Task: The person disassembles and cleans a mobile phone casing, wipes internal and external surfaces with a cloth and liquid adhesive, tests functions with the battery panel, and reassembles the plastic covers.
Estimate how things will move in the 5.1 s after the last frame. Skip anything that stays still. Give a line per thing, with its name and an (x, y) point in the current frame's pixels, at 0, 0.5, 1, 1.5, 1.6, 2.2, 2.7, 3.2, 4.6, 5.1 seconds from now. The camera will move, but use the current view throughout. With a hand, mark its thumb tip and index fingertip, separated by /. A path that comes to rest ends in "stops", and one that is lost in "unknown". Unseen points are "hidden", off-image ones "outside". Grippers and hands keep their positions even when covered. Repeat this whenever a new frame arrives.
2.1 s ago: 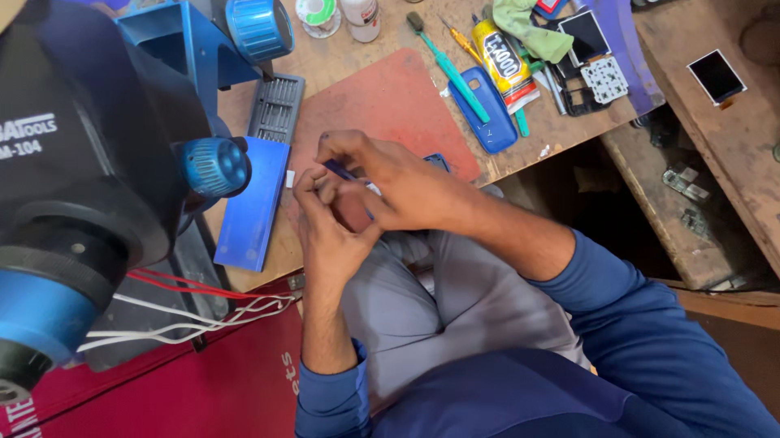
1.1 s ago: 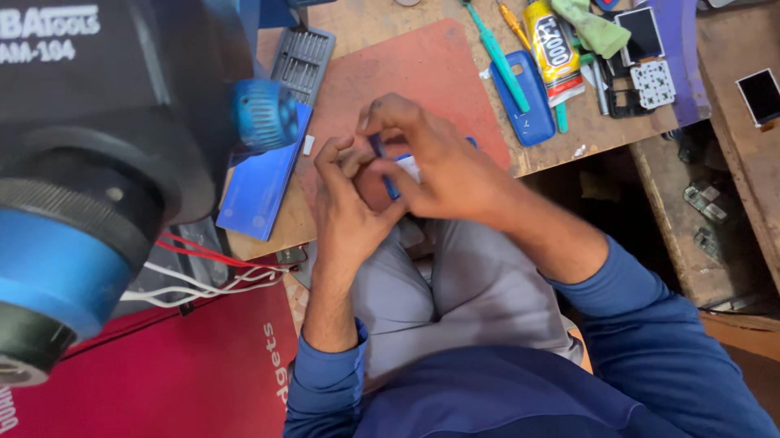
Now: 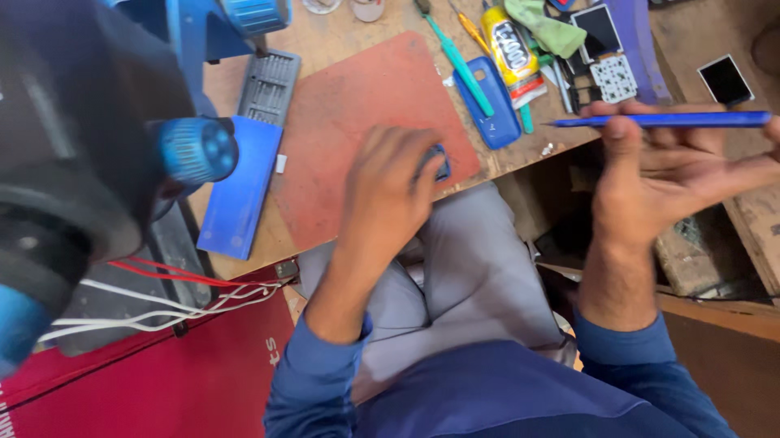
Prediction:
blue precision screwdriver: (664, 120) (707, 140) (669, 141) (502, 214) (480, 228) (456, 243) (430, 232) (382, 179) (353, 195) (360, 198)
blue phone body with open back: (436, 164) (436, 164) (436, 164) (436, 164) (436, 164) (436, 164) (436, 164) (436, 164) (407, 171) (424, 165)
left hand: (439, 164)/(428, 139) (467, 121)/(466, 123) (456, 136)/(443, 127) (402, 243)/(372, 230) (404, 248)/(372, 237) (401, 243)/(363, 238) (390, 234)/(352, 232) (363, 205)/(335, 183) (364, 201)/(321, 158) (357, 196)/(318, 160)
right hand: (609, 128)/(753, 126) (655, 154)/outside (616, 138)/(745, 148) (467, 219)/(540, 204) (452, 230)/(519, 216) (431, 242)/(484, 222) (417, 235)/(449, 219) (388, 187)/(392, 164) (349, 211)/(348, 188) (346, 216)/(349, 186)

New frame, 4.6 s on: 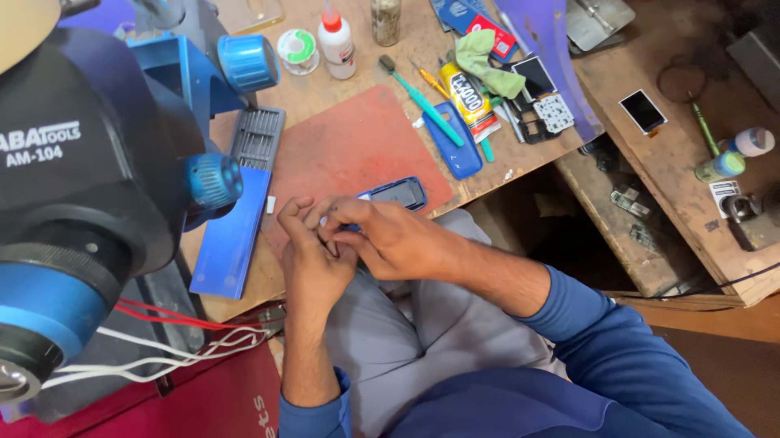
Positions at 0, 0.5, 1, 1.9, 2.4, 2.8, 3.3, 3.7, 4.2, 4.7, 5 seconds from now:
blue precision screwdriver: (340, 227) (346, 229) hidden hidden hidden (470, 155) (599, 153) (595, 156) (564, 166) (489, 229) (472, 234)
blue phone body with open back: (388, 198) (396, 195) (391, 198) (389, 196) (387, 196) (370, 208) (360, 210) stops
left hand: (349, 237)/(306, 199) (341, 233)/(303, 202) (340, 234)/(315, 201) (340, 231)/(318, 207) (340, 228)/(307, 196) (353, 235)/(301, 198) (448, 161)/(445, 155) (439, 164)/(440, 159) (424, 194)/(413, 186) (405, 251)/(374, 240) (411, 247)/(377, 237)
right hand: (336, 243)/(335, 221) (334, 248)/(336, 218) (336, 249)/(321, 236) (332, 244)/(318, 229) (339, 244)/(323, 227) (441, 174)/(493, 156) (566, 156)/(660, 149) (565, 159)/(655, 151) (536, 174)/(620, 157) (458, 234)/(526, 217) (445, 236)/(511, 222)

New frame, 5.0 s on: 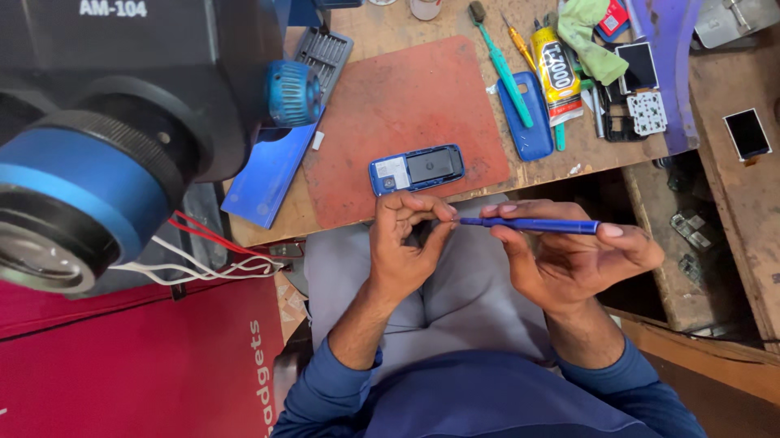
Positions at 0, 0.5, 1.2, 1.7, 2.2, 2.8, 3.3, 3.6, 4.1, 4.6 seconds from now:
blue precision screwdriver: (531, 225) (515, 222) (445, 123) (441, 115) (432, 115) (428, 117) (424, 131) (420, 131) (437, 130) (427, 134)
left hand: (451, 222)/(420, 202) (447, 218)/(419, 202) (398, 153)/(397, 120) (419, 172)/(391, 129) (427, 191)/(380, 139) stops
right hand: (498, 219)/(585, 224) (485, 222)/(556, 223) (438, 142)/(472, 104) (427, 138)/(465, 93) (421, 136)/(441, 95) (422, 139)/(446, 103) (420, 146)/(422, 106) (417, 148)/(422, 105) (417, 147)/(439, 98) (410, 153)/(426, 106)

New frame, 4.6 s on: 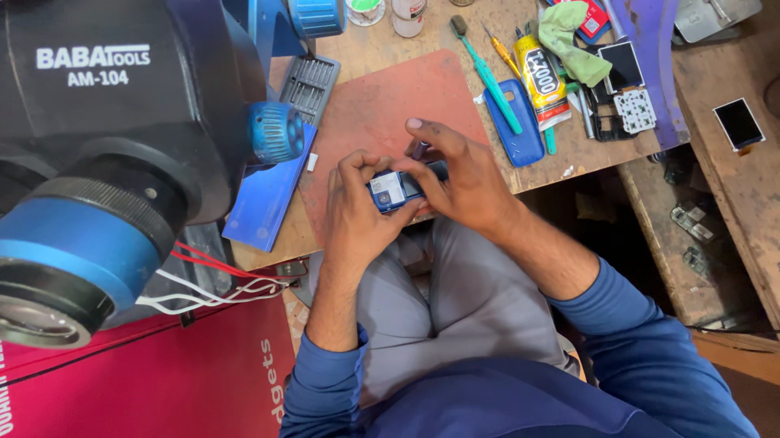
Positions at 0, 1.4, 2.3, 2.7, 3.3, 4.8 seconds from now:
blue precision screwdriver: (418, 148) (629, 134) (522, 213) (517, 217) (502, 193) (488, 158)
blue phone body with open back: (406, 185) (411, 184) (411, 184) (411, 184) (411, 184) (423, 180)
left hand: (421, 205)/(372, 160) (510, 140)/(509, 128) (448, 214)/(414, 196) (447, 212)/(414, 194) (451, 196)/(426, 174) (449, 191)/(429, 152)
right hand: (402, 167)/(414, 122) (609, 143)/(683, 122) (493, 214)/(576, 210) (488, 216)/(567, 220) (487, 199)/(543, 190) (479, 176)/(518, 141)

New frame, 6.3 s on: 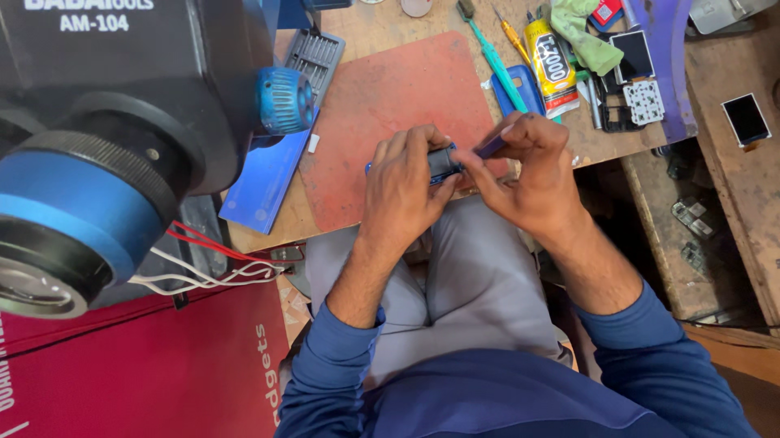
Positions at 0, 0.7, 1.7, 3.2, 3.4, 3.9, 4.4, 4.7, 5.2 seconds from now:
blue precision screwdriver: (490, 146) (478, 149) (473, 160) (677, 167) (592, 185) (507, 223) (479, 215) (449, 174) (445, 170)
blue phone body with open back: (433, 163) (431, 164) (431, 165) (417, 164) stops
left hand: (454, 179)/(437, 138) (454, 179)/(436, 138) (453, 181)/(435, 139) (488, 142)/(481, 128) (423, 181)/(408, 166) (430, 219)/(397, 214) (426, 207)/(396, 201) (415, 190)/(402, 168) (395, 197)/(401, 166)
right hand: (467, 160)/(512, 129) (461, 167)/(502, 133) (464, 170)/(494, 144) (619, 161)/(758, 173) (543, 185)/(641, 164) (467, 227)/(537, 215) (456, 216)/(512, 208) (445, 187)/(477, 168) (441, 185)/(470, 156)

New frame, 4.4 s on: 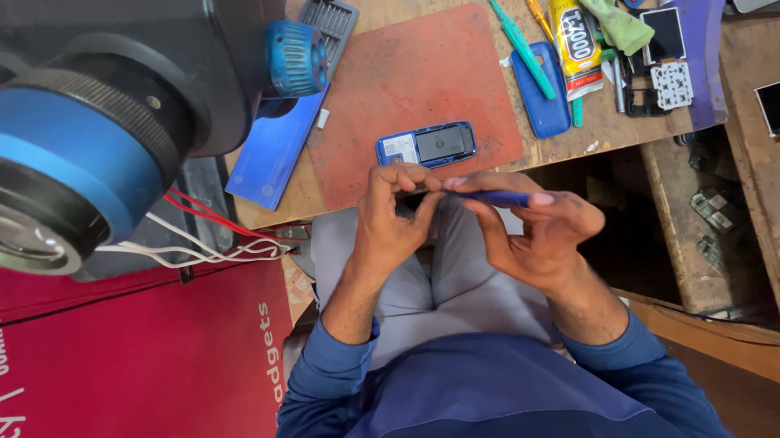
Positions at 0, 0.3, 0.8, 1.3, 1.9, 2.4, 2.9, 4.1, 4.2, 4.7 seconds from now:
blue precision screwdriver: (494, 197) (465, 154) (460, 150) (448, 148) (445, 153) (451, 149) (446, 154) (444, 151) (451, 144) (563, 117)
left hand: (437, 190)/(407, 181) (427, 171)/(415, 148) (406, 178)/(413, 145) (428, 172)/(405, 135) (429, 168)/(399, 128) (429, 169)/(397, 129) (429, 170)/(396, 130) (426, 170)/(393, 132) (426, 170)/(393, 132) (436, 166)/(405, 128)
right hand: (469, 199)/(530, 191) (459, 168)/(495, 147) (455, 166)/(488, 135) (447, 165)/(475, 132) (443, 167)/(462, 138) (434, 164)/(463, 136) (438, 162)/(463, 135) (444, 162)/(465, 136) (443, 158)/(472, 131) (538, 126)/(619, 110)

